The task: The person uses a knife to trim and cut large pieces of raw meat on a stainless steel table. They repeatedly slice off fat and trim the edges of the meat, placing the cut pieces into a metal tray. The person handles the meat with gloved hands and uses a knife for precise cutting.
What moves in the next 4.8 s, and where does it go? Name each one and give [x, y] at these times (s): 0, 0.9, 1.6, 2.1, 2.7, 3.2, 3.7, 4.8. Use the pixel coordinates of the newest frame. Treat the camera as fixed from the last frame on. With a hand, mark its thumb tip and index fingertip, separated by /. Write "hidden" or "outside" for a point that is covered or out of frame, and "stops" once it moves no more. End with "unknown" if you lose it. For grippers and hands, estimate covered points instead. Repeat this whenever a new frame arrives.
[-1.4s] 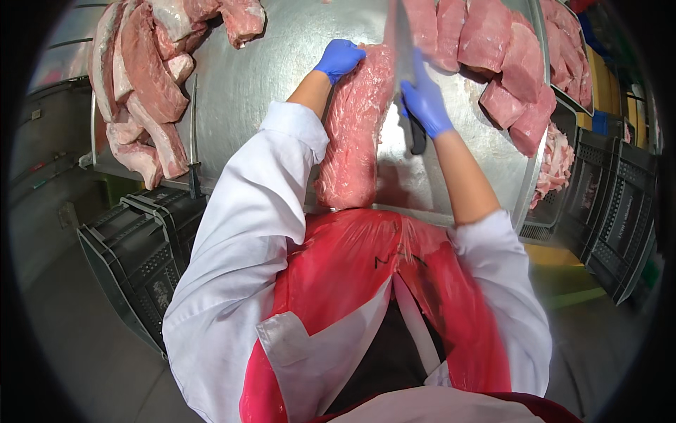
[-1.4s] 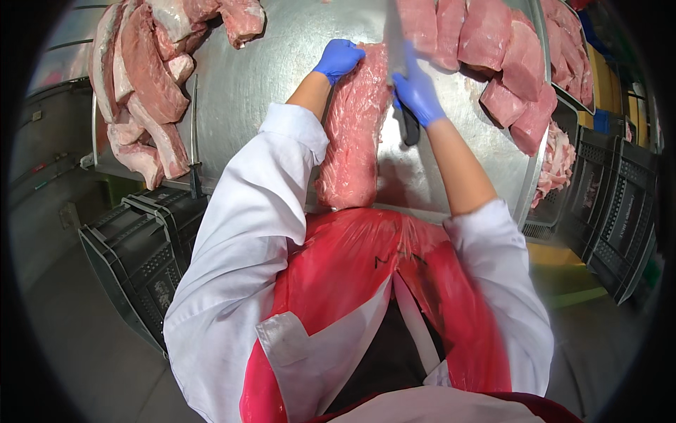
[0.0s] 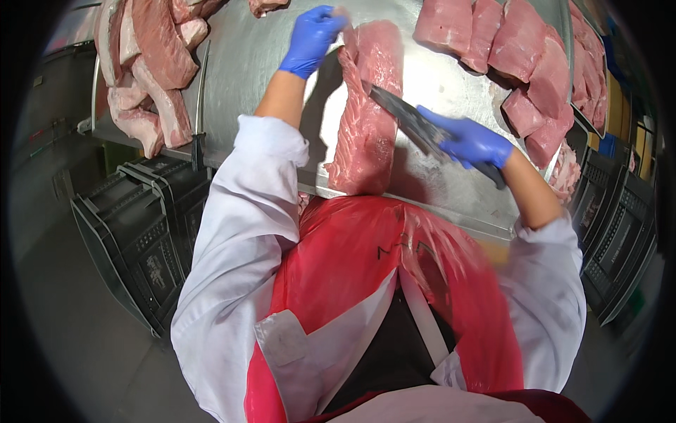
large knife with black handle: [425, 129] [376, 144] [344, 139] [354, 26] [365, 61] [349, 70] [422, 135] [401, 170]
long pork loin: [370, 110] [362, 116] [346, 114] [340, 119] [347, 90] [340, 73] [360, 83] [350, 98]
long strip of red meat: [350, 58] [340, 128] [142, 222] [268, 206] hidden hidden hidden hidden
left hand: [341, 20]/[342, 22] [323, 84]/[326, 62] [127, 274]/[112, 272] [329, 170]/[319, 143] [363, 147]/[358, 116] [301, 131]/[292, 118] [365, 89]/[359, 92] [341, 93]/[342, 92]
right hand: [445, 142]/[419, 105] [385, 151]/[358, 120] [349, 146]/[331, 111] [353, 31]/[339, 1] [368, 73]/[359, 37] [373, 92]/[356, 60] [422, 172]/[431, 116] [420, 212]/[408, 178]

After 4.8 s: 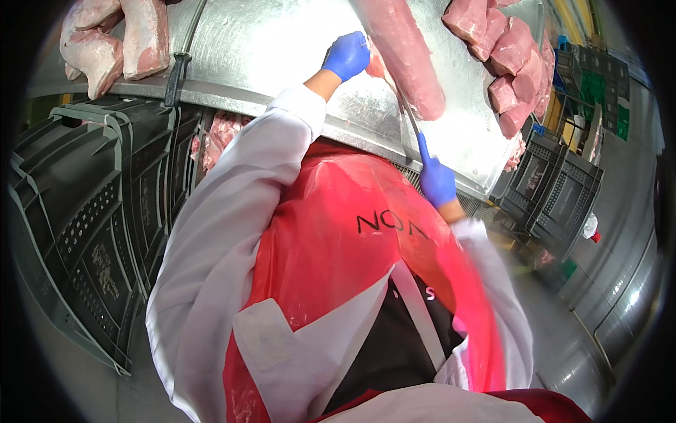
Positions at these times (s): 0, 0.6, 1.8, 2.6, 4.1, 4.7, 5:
large knife with black handle: [413, 125] [392, 45] [429, 124] [464, 159] [491, 117] [458, 86] [439, 53]
long pork loin: [399, 48] [399, 48] [399, 48] [393, 51] [384, 48] [367, 40] [368, 44]
short thin meat trimming: [375, 63] [369, 51] [373, 96] hidden hidden hidden hidden
left hand: [364, 45]/[361, 45] [367, 63]/[360, 65] [356, 93]/[345, 90] [415, 91]/[436, 73] [428, 43]/[426, 33] [414, 41]/[411, 34] [418, 34]/[412, 31]
right hand: [427, 164]/[422, 132] [395, 66]/[393, 32] [451, 148]/[440, 126] [457, 180]/[470, 160] [478, 126]/[493, 119] [452, 96]/[466, 76] [435, 68]/[446, 43]

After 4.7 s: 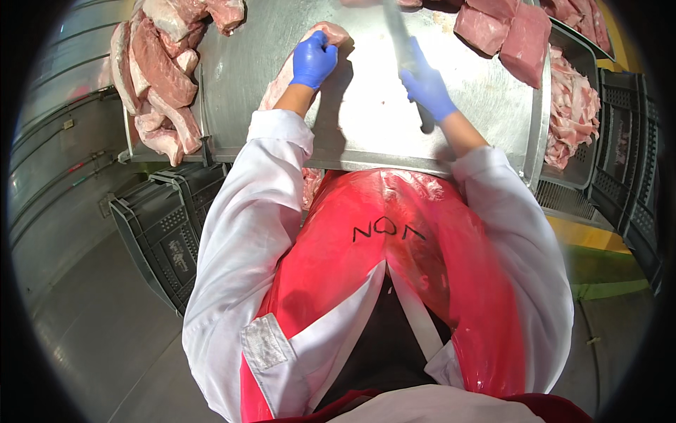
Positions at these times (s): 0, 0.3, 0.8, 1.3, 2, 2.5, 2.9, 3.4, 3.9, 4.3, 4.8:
large knife with black handle: [406, 55] [352, 40] [349, 65] [353, 91] [352, 87] [319, 103] [321, 130] [291, 125] [279, 149] [265, 157] [364, 168]
long pork loin: [302, 70] [302, 74] [299, 85] [298, 91] [307, 93] [298, 92] [294, 93] [286, 90] [274, 99] [262, 101] [280, 84]
long strip of pale fat: hidden hidden hidden hidden [327, 47] [315, 43] [318, 47] [312, 38] [309, 63] [300, 63] [310, 87]
left hand: [332, 45]/[328, 41] [324, 39]/[322, 39] [312, 37]/[315, 40] [293, 32]/[299, 37] [327, 26]/[326, 28] [297, 15]/[300, 17] [301, 12]/[301, 10] [302, 10]/[302, 13] [297, 35]/[294, 44] [280, 43]/[270, 52] [289, 127]/[279, 108]
right hand: [402, 71]/[413, 38] [359, 57]/[355, 24] [360, 72]/[345, 42] [352, 95]/[341, 64] [352, 104]/[351, 84] [309, 99]/[308, 73] [308, 127]/[306, 109] [287, 132]/[283, 110] [274, 152]/[275, 145] [261, 160]/[260, 147] [377, 174]/[350, 146]

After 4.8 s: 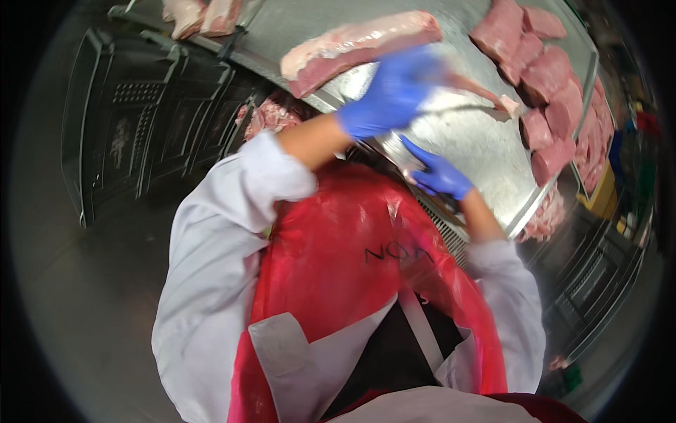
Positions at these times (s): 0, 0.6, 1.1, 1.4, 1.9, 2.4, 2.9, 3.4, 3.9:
large knife with black handle: [401, 164] [414, 110] [460, 162] [483, 73] [538, 165] [521, 272] [481, 123] [435, 52] [428, 52]
long pork loin: [357, 47] [357, 47] [357, 47] [357, 47] [357, 47] [357, 47] [366, 39] [365, 54] [370, 56]
long strip of pale fat: [456, 80] [475, 115] [475, 118] [488, 93] [499, 106] [535, 151] hidden hidden hidden
small sliver of meat: hidden hidden [279, 85] [264, 113] hidden hidden hidden hidden hidden
left hand: [437, 95]/[448, 76] [406, 126]/[400, 118] [285, 91]/[276, 80] [263, 118]/[248, 97] [472, 102]/[486, 87] [561, 160]/[553, 150] [384, 36]/[384, 25] [368, 35]/[382, 24] [375, 35]/[390, 25]
right hand: [411, 176]/[401, 138] [425, 139]/[423, 112] [462, 172]/[470, 143] [476, 75]/[498, 71] [526, 170]/[544, 165] [508, 270]/[522, 277] [470, 137]/[493, 120] [430, 57]/[449, 41] [420, 67]/[437, 49]

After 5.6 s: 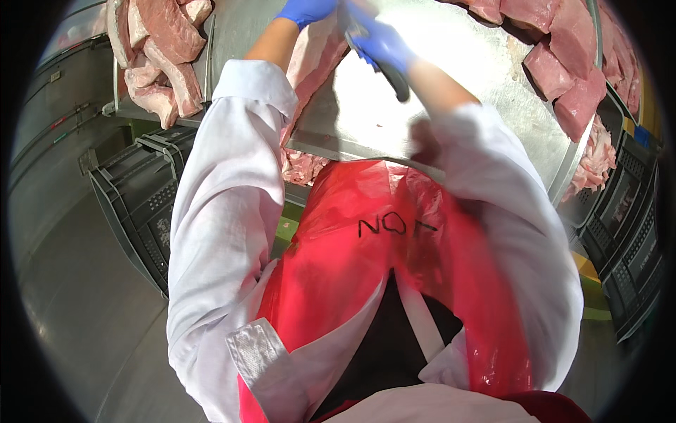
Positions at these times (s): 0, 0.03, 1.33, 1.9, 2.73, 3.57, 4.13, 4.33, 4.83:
large knife with black handle: [359, 37] [366, 45] [339, 53] [320, 80] [308, 89] [284, 103] [267, 112] [247, 138] [457, 138]
long pork loin: [315, 61] [317, 60] [303, 70] [299, 74] [304, 56] [294, 57] [281, 59] [283, 51] [283, 51]
long strip of fat with pink meat: hidden hidden hidden hidden [277, 41] [253, 42] [237, 26] [221, 20] [513, 2]
right hand: [359, 44]/[353, 13] [363, 56]/[358, 23] [336, 64]/[334, 34] [319, 89]/[318, 58] [303, 108]/[302, 89] [274, 109]/[275, 97] [266, 113]/[263, 98] [286, 127]/[276, 105] [464, 165]/[460, 125]

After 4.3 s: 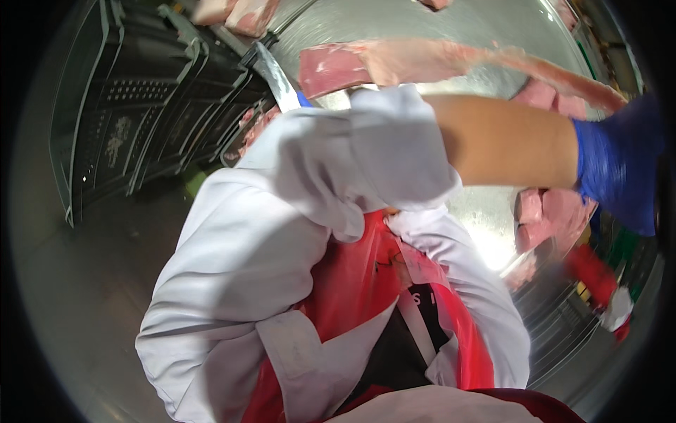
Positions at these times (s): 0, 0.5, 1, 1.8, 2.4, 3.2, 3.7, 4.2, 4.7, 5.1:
large knife with black handle: [289, 100] [460, 216] [489, 240] [470, 217] [475, 175] [473, 195] [492, 219] [483, 253] [479, 276] [474, 156]
long strip of fat with pink meat: [502, 60] [582, 198] [444, 169] [419, 157] [421, 157] [432, 146] [427, 142] [576, 302] hidden hidden
small chunk of lean meat: hidden hidden hidden [525, 208] [525, 208] [525, 208] [525, 208] [525, 208] [490, 187] [273, 127]
left hand: [630, 93]/[626, 87] [594, 125]/[591, 115] [463, 188]/[473, 175] [454, 184]/[456, 179] [452, 163]/[448, 159] [426, 151]/[427, 144] [429, 135]/[424, 129] [582, 292]/[588, 291] [458, 159]/[461, 161] [273, 124]/[276, 115]
right hand: [338, 122]/[343, 95] [455, 236]/[464, 207] [486, 258]/[489, 245] [463, 233]/[475, 217] [475, 191]/[483, 174] [472, 218]/[478, 197] [487, 239]/[497, 222] [471, 269]/[483, 257] [468, 282]/[478, 274] [470, 175]/[470, 169]

